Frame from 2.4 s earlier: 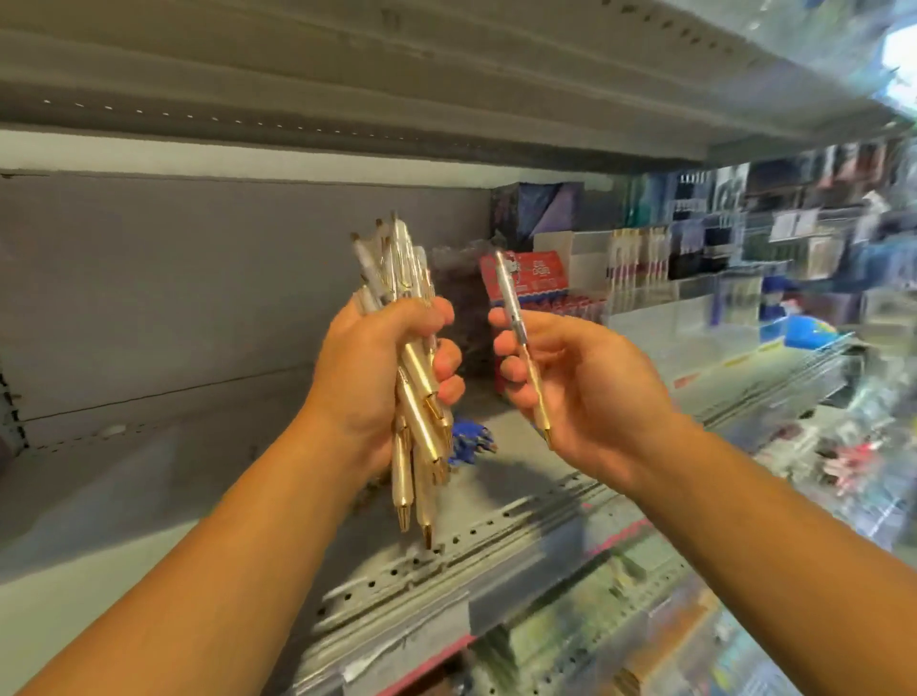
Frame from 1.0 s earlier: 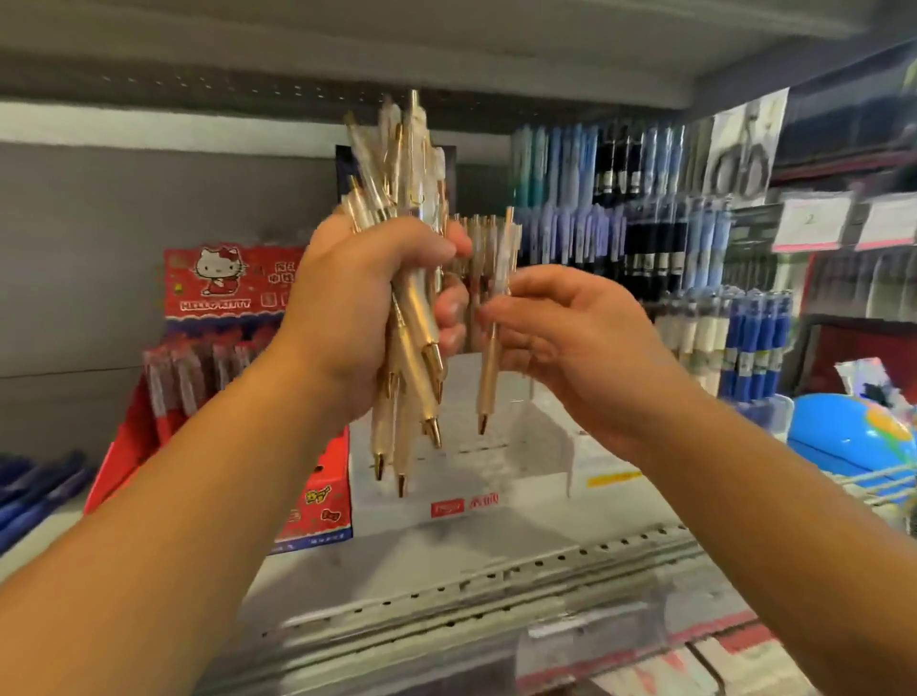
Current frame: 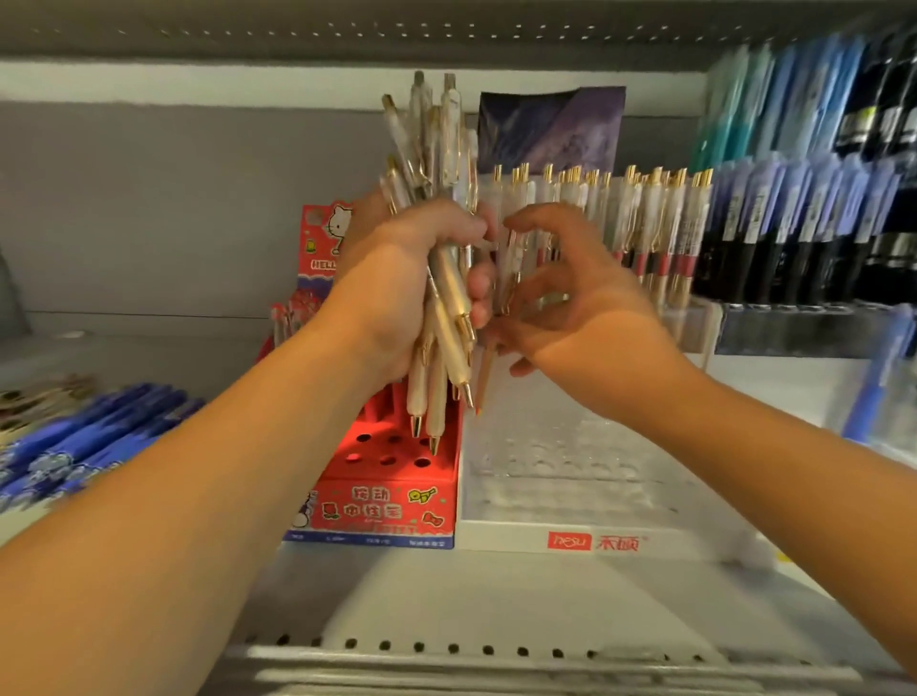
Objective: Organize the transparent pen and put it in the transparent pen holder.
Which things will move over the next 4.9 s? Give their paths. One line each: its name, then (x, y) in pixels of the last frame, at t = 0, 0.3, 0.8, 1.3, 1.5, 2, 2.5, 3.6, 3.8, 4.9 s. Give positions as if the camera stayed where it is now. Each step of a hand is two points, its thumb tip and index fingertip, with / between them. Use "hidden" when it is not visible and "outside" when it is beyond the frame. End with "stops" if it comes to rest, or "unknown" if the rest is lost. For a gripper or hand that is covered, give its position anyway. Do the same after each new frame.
bunch of transparent gold-tipped pens: (440, 265) (447, 274) (450, 288) (468, 324) (485, 337) (453, 315) (454, 319) (490, 351) (473, 333) (457, 324)
transparent gold-tipped pen: (493, 309) (493, 333) (489, 378) hidden hidden hidden hidden hidden hidden (489, 393)
transparent gold-tipped pen: hidden hidden hidden (510, 278) (526, 285) (584, 270) (530, 344) (518, 385) stops
transparent gold-tipped pen: hidden hidden hidden hidden hidden hidden hidden (554, 284) (582, 255) (535, 388)
left hand: (481, 227)/(503, 236) (487, 239)/(501, 245) (493, 246)/(506, 253) (511, 268)/(530, 282) (542, 291)/(553, 286) (490, 253)/(478, 242) (495, 256)/(503, 267) (562, 278)/(564, 268) (527, 262)/(528, 256) (507, 258)/(510, 265)
right hand: (479, 326)/(498, 217) (482, 351)/(488, 250) (499, 347)/(483, 320) (523, 263)/(527, 220) (535, 259)/(539, 246) (607, 213)/(616, 190) (527, 309)/(539, 270) (562, 240)/(569, 243) (618, 204)/(621, 201) (526, 354)/(529, 339)

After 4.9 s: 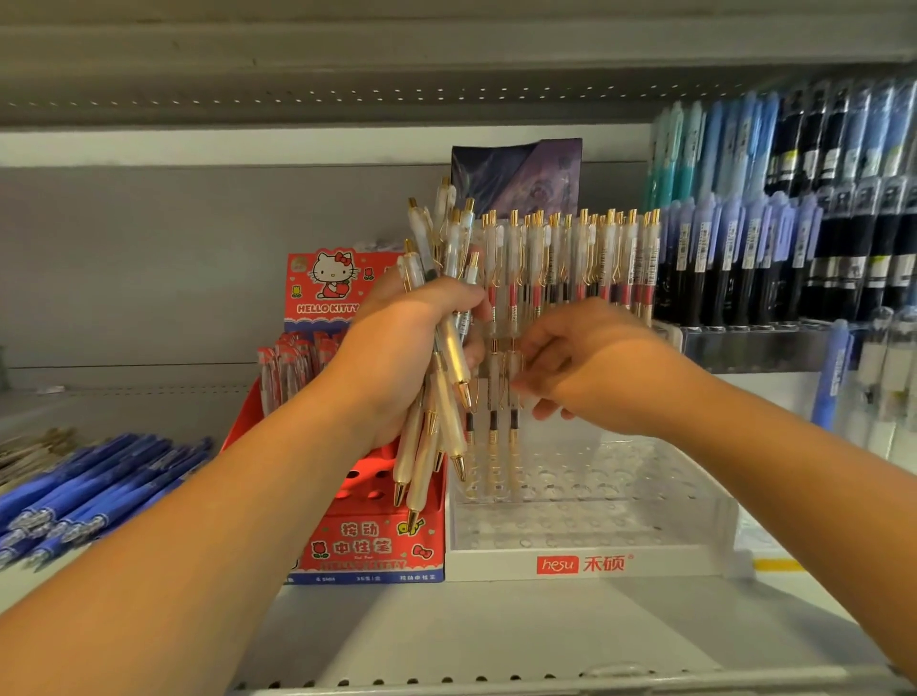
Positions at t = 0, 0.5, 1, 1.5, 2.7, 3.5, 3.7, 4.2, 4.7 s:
bunch of transparent gold-tipped pens: (437, 359) (454, 374) (447, 374) (429, 358) (455, 383) (452, 392) (449, 386) (440, 380) (441, 388)
transparent gold-tipped pen: hidden (488, 344) (498, 347) (567, 327) (541, 417) stops
transparent gold-tipped pen: hidden hidden hidden hidden hidden (533, 306) (585, 286) (564, 366) (565, 413)
left hand: (479, 296)/(483, 302) (513, 318)/(514, 298) (507, 305)/(505, 282) (463, 290)/(455, 272) (507, 316)/(503, 311) (504, 331)/(512, 339) (492, 317)/(499, 300) (475, 300)/(483, 308) (484, 310)/(486, 330)
right hand: (504, 384)/(507, 370) (504, 303)/(509, 282) (507, 297)/(521, 295) (573, 253)/(583, 241) (525, 291)/(524, 278) (550, 256)/(555, 262) (599, 217)/(600, 214) (544, 319)/(552, 297) (545, 376)/(569, 379)

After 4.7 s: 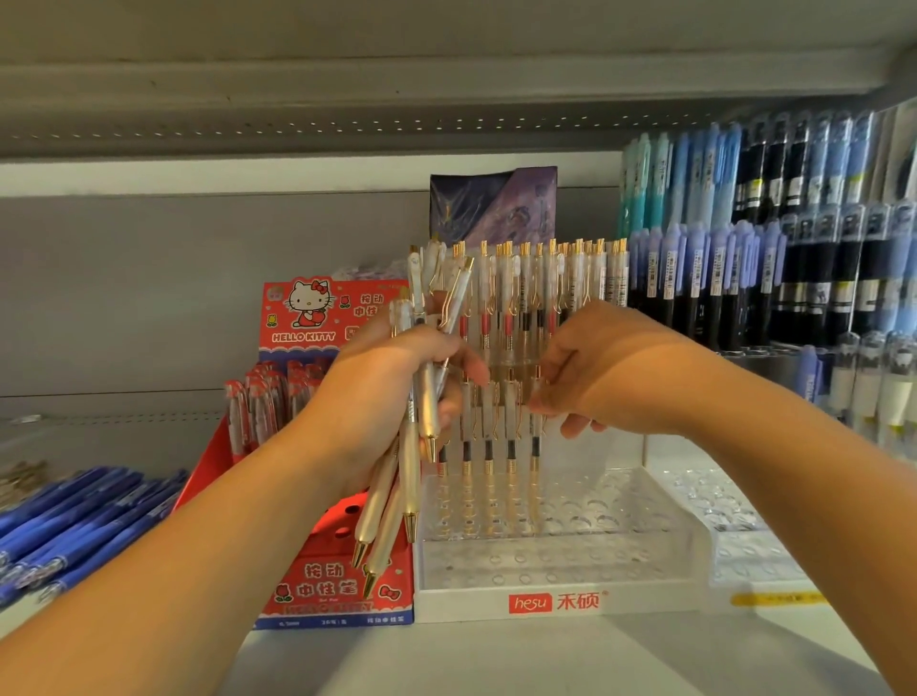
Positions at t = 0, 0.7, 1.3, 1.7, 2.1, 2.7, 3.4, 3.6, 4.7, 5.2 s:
bunch of transparent gold-tipped pens: (413, 419) (430, 437) (419, 440) (417, 425) (420, 416) (428, 404) (437, 377) (427, 365) (420, 376) (426, 381)
transparent gold-tipped pen: hidden (485, 365) (551, 314) (582, 308) (566, 388) (558, 439) stops
transparent gold-tipped pen: hidden hidden hidden hidden hidden hidden (478, 420) (481, 405) (588, 386) (578, 432)
left hand: (455, 339)/(458, 360) (490, 379)/(514, 338) (474, 378)/(503, 337) (465, 367)/(488, 329) (459, 371)/(491, 328) (456, 370)/(487, 313) (484, 348)/(482, 300) (485, 332)/(460, 290) (445, 289)/(461, 304) (455, 313)/(486, 312)
right hand: (517, 405)/(542, 408) (489, 312)/(487, 330) (605, 246)/(585, 249) (634, 245)/(613, 245) (563, 326)/(564, 324) (565, 397)/(562, 393) (551, 364)/(547, 368) (492, 345)/(528, 327) (579, 367)/(571, 318) (572, 409)/(573, 379)

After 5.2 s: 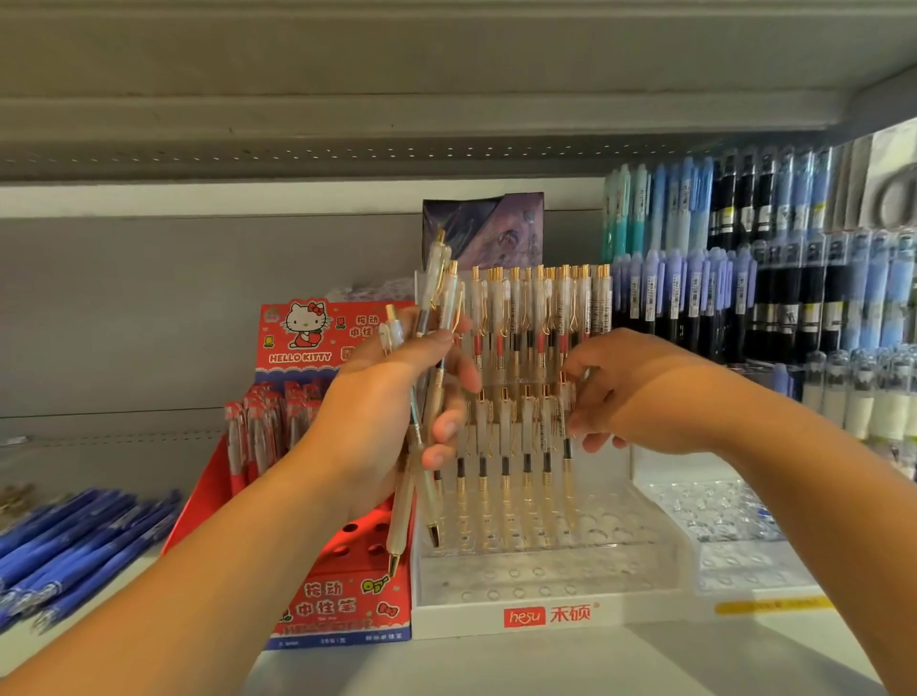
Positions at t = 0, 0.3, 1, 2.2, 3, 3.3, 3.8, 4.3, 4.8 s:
bunch of transparent gold-tipped pens: (423, 402) (432, 405) (444, 425) (428, 413) (427, 422) (432, 429) (442, 484) (432, 458) (427, 452)
transparent gold-tipped pen: hidden hidden hidden (600, 390) (591, 459) stops
transparent gold-tipped pen: hidden hidden hidden (444, 330) (453, 338) (468, 350) (506, 378) (556, 347) (589, 340)
left hand: (449, 336)/(479, 336) (466, 338)/(495, 331) (495, 362)/(514, 330) (467, 344)/(493, 333) (474, 345)/(508, 342) (488, 363)/(520, 370) (530, 395)/(551, 424) (503, 367)/(518, 398) (481, 342)/(500, 366)
right hand: (561, 426)/(561, 397) (568, 440)/(593, 433) (528, 345)/(534, 325) (598, 334)/(594, 317) (589, 418)/(583, 397) (577, 381)/(584, 357) (544, 338)/(533, 327) (595, 291)/(586, 277) (632, 285)/(617, 271)

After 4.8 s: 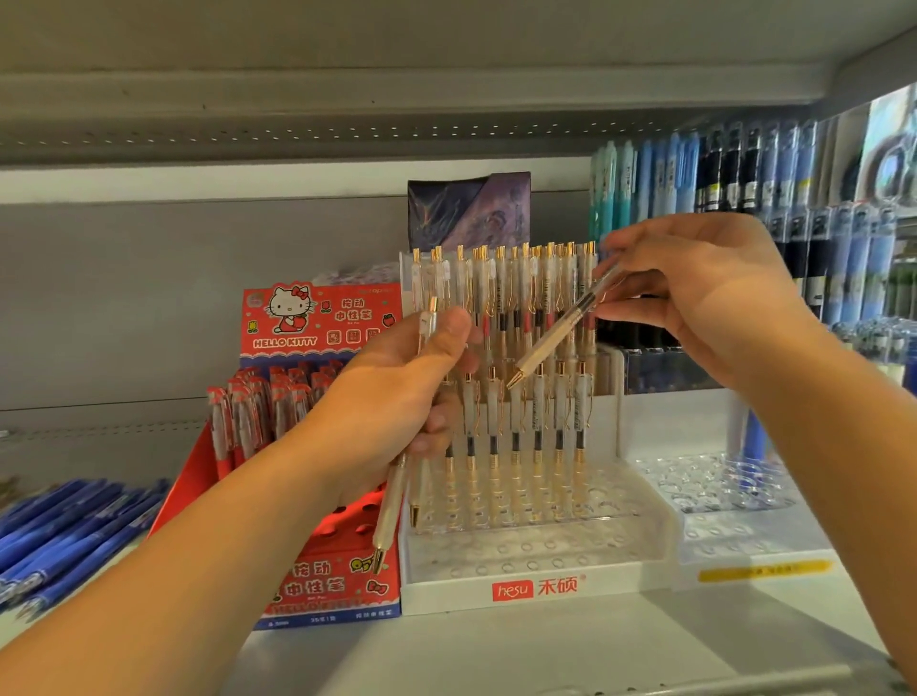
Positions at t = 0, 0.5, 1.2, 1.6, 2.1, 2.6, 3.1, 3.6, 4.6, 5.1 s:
bunch of transparent gold-tipped pens: (413, 431) (438, 413) (454, 404) (471, 415) hidden hidden hidden hidden hidden hidden
transparent gold-tipped pen: (573, 316) (614, 374) (601, 433) (603, 441) (603, 441) (603, 441) hidden hidden hidden hidden
transparent gold-tipped pen: hidden hidden (468, 376) (486, 386) (511, 377) (486, 390) (443, 419) (427, 444) (424, 463) (424, 463)
transparent gold-tipped pen: hidden hidden (440, 434) (454, 443) (470, 450) (406, 387) (396, 399) (392, 387) (437, 415) (464, 393)
left hand: (464, 319)/(485, 345) (443, 369)/(478, 326) (464, 356)/(486, 310) (485, 364)/(503, 317) (492, 363)/(475, 332) (424, 291)/(439, 289) (398, 339)/(429, 289) (389, 329)/(401, 300) (435, 366)/(434, 327) (435, 423)/(438, 360)
right hand: (617, 261)/(602, 248) (600, 311)/(587, 309) (596, 390)/(587, 369) (542, 327)/(545, 321) (507, 325)/(512, 295) (493, 334)/(518, 296) (436, 374)/(459, 347) (416, 410)/(413, 385) (421, 396)/(433, 353) (455, 380)/(467, 281)

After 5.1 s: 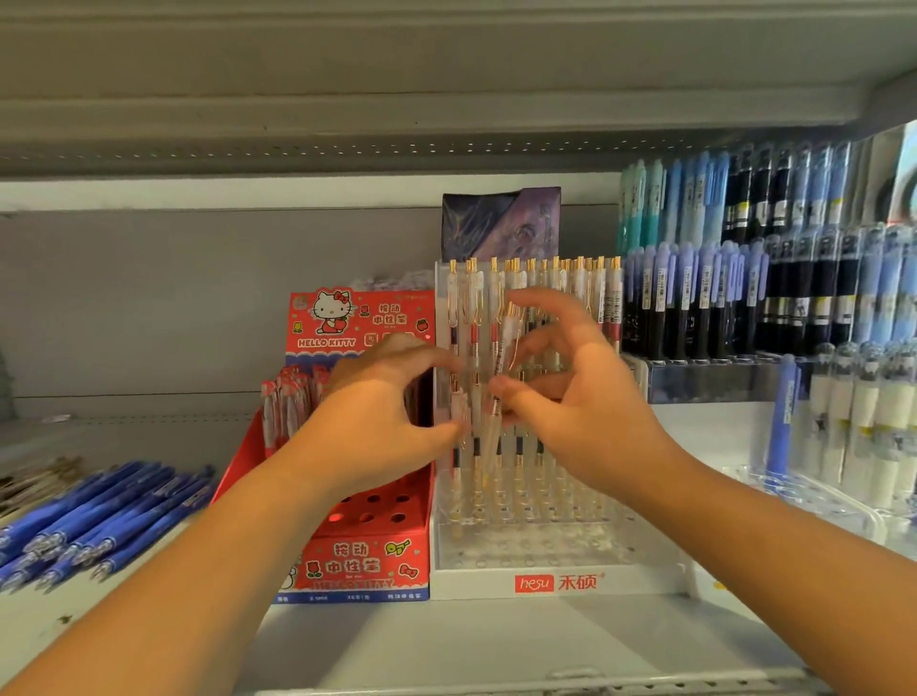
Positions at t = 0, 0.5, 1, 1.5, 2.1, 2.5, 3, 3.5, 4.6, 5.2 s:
transparent gold-tipped pen: (496, 395) (476, 447) (479, 458) hidden hidden hidden hidden hidden hidden hidden
bunch of transparent gold-tipped pens: (36, 484) (36, 484) (36, 484) (36, 484) (36, 484) (36, 484) (36, 484) outside outside outside
left hand: (466, 422)/(470, 364) (474, 432)/(469, 364) (464, 431)/(462, 358) (287, 484)/(297, 410) outside outside (13, 489)/outside outside outside outside
right hand: (487, 383)/(502, 292) (460, 429)/(458, 360) (471, 433)/(465, 351) (364, 510)/(351, 450) outside outside outside/(5, 495) outside outside outside

